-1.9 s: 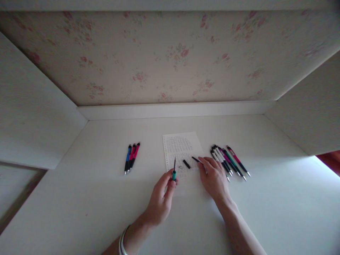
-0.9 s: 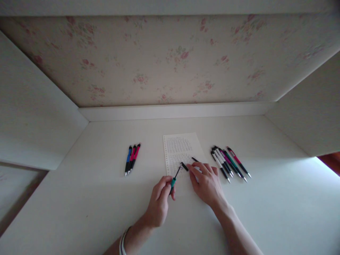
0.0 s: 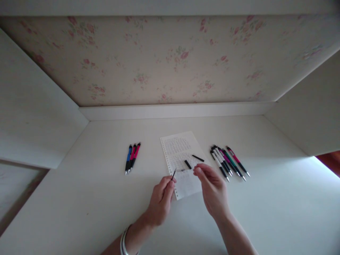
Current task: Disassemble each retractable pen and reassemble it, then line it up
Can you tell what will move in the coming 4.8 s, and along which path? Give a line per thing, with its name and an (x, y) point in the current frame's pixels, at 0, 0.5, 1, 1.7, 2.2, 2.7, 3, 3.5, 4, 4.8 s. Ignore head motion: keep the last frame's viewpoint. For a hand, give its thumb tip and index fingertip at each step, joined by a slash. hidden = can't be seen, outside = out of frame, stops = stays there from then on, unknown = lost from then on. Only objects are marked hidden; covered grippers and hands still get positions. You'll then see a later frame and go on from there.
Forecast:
teal retractable pen: (172, 180) (175, 183) stops
black pen front barrel: (198, 158) (198, 158) (198, 158) (198, 158) (196, 158) (193, 161) (189, 163) (177, 176) (179, 177) (181, 179)
left hand: (172, 181)/(176, 185) (177, 183)/(180, 191) (178, 184)/(180, 191) (178, 183)/(182, 189) (177, 183)/(179, 192) (178, 183)/(180, 192) (178, 184)/(180, 191) (179, 184)/(181, 186) (179, 186)/(182, 180) (178, 187)/(181, 182)
right hand: (197, 170)/(197, 166) (187, 172)/(187, 166) (186, 173)/(187, 166) (182, 175)/(182, 167) (196, 159)/(193, 154) (196, 162)/(194, 157) (192, 165)/(191, 161) (180, 176)/(178, 171) (181, 180)/(180, 177) (181, 179)/(184, 167)

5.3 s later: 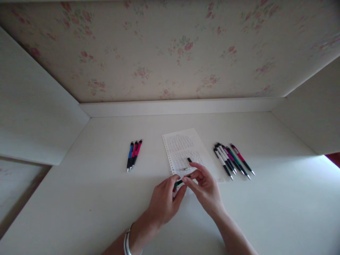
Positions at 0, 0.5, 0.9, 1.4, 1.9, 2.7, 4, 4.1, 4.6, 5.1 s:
teal retractable pen: (177, 183) (178, 182) (180, 182) (178, 180) (176, 183) (177, 181) (171, 186) (173, 186) (174, 181) (175, 182)
black rubber pen grip: (190, 160) (190, 160) (190, 160) (193, 160) (203, 162) (191, 171) (183, 177) (184, 175) (180, 172) (182, 173)
left hand: (183, 185)/(183, 179) (181, 184)/(184, 184) (180, 183)/(182, 188) (178, 182)/(180, 186) (180, 184)/(181, 181) (177, 181)/(180, 183) (175, 183)/(175, 185) (179, 185)/(179, 182) (178, 183)/(179, 175) (179, 183)/(180, 175)
right hand: (185, 179)/(189, 164) (187, 180)/(190, 162) (193, 171)/(192, 162) (197, 164)/(192, 159) (202, 165)/(202, 158) (191, 173)/(188, 168) (181, 181)/(178, 183) (183, 179)/(180, 182) (190, 169)/(185, 165) (191, 168)/(188, 167)

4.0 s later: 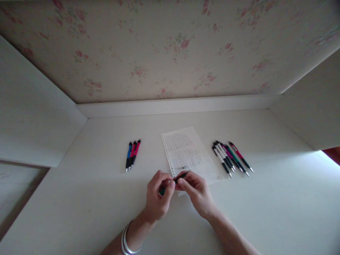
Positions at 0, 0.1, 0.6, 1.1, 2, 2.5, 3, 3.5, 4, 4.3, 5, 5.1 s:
teal retractable pen: (169, 185) (172, 185) (173, 180) (174, 181) (176, 181) (177, 182) (181, 186) (182, 186) (183, 187) (182, 187) (179, 181) (178, 181)
black rubber pen grip: (181, 176) (182, 174) (178, 171) (180, 172) (184, 174) (184, 175) (189, 182) (189, 181) (190, 181) (189, 181) (185, 172) (184, 172)
silver pen tip: (185, 167) (185, 167) (185, 167) (189, 167) (190, 169) (190, 172) (194, 179) (194, 179) (196, 180) (195, 179) (188, 167) (187, 168)
left hand: (173, 181)/(173, 184) (178, 184)/(177, 181) (177, 182)/(177, 173) (178, 182)/(179, 174) (180, 183)/(183, 176) (180, 183)/(183, 177) (183, 189)/(189, 183) (183, 189)/(189, 183) (184, 189)/(189, 183) (184, 190)/(189, 183) (181, 185)/(184, 177) (180, 185)/(185, 178)
right hand: (179, 180)/(176, 182) (181, 177)/(178, 180) (189, 168)/(183, 163) (190, 166)/(187, 165) (192, 170)/(191, 167) (189, 173)/(188, 171) (192, 175)/(200, 187) (192, 176)/(197, 187) (194, 177)/(195, 186) (194, 177)/(194, 184) (201, 172)/(195, 161) (194, 180)/(187, 167)

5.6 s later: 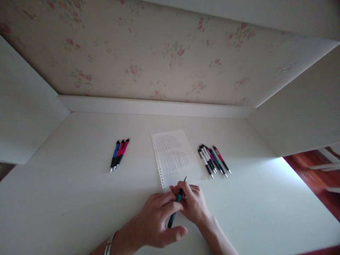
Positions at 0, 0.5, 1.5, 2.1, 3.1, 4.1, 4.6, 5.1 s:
teal retractable pen: (178, 200) (178, 197) (194, 169) (195, 169) (179, 190) (202, 159) (203, 163) (203, 163)
blue retractable pen: (115, 156) (115, 156) (115, 156) (115, 156) (115, 156) (116, 150) (113, 152) (119, 149)
silver pen tip: (185, 178) (186, 177) (181, 170) (182, 171) (180, 168) hidden hidden hidden
left hand: (187, 235)/(184, 209) (184, 247)/(183, 206) (176, 196)/(180, 196) (176, 196)/(180, 196) (175, 213)/(182, 199) (117, 154)/(116, 152) (110, 155)/(110, 160) (123, 155)/(125, 153)
right hand: (175, 190)/(177, 192) (172, 186)/(178, 196) (184, 165)/(183, 170) (186, 165)/(185, 170) (172, 174)/(173, 177) (200, 166)/(200, 161) (204, 167)/(203, 162) (180, 166)/(176, 166)

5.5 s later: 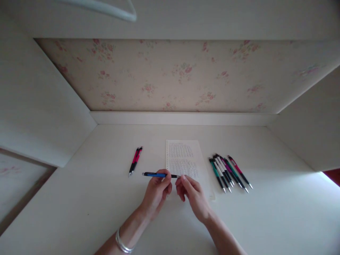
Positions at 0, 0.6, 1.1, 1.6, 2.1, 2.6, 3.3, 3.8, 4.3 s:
blue retractable pen: (161, 175) (159, 189) (158, 186) (158, 185) (159, 185) (156, 187) (160, 191) (157, 188) (157, 187)
silver pen tip: (180, 176) hidden hidden (177, 188) (178, 188) (190, 174) stops
black rubber pen grip: (174, 176) (172, 189) (173, 188) (173, 187) (174, 188) (171, 182) (180, 188) (194, 168) (189, 173)
left hand: (172, 175)/(170, 176) (174, 183)/(168, 197) (174, 180)/(167, 195) (172, 178)/(166, 193) (172, 179)/(167, 194) (172, 179)/(168, 192) (175, 185)/(173, 199) (169, 179)/(177, 185) (166, 178)/(175, 191)
right hand: (183, 175)/(177, 188) (175, 185)/(180, 201) (173, 190)/(174, 197) (178, 184)/(178, 199) (178, 186)/(177, 193) (192, 174)/(190, 174) (178, 189)/(174, 190) (198, 170)/(197, 169) (196, 173)/(191, 172)

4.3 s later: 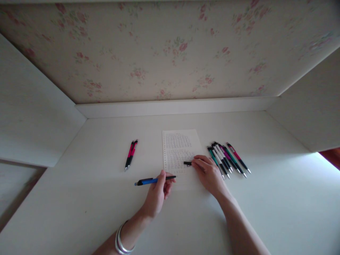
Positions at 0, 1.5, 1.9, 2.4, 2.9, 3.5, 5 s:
blue retractable pen: (155, 181) (184, 180) (183, 181) (183, 180) (182, 180) (183, 180) (178, 188)
left hand: (163, 171)/(174, 182) (182, 188)/(182, 187) (180, 182)/(184, 183) (179, 181)/(183, 187) (179, 181)/(183, 187) (180, 181)/(183, 187) (181, 189)/(183, 195)
right hand: (195, 163)/(190, 162) (192, 166)/(189, 168) (195, 167)/(187, 161) (190, 171)/(192, 157) (192, 168)/(194, 157) (194, 169)/(195, 155) (185, 191)/(184, 171)

